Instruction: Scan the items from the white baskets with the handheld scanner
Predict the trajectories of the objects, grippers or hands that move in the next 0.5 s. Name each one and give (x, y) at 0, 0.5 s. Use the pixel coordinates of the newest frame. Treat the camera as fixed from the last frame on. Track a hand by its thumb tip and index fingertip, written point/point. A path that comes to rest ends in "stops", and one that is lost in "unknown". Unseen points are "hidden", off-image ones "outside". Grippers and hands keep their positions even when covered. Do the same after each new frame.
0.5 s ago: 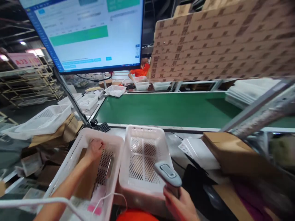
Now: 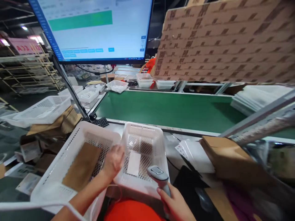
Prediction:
gray handheld barcode scanner: (159, 176) (142, 172)
right hand: (156, 186)/(157, 188) (147, 186)/(141, 182)

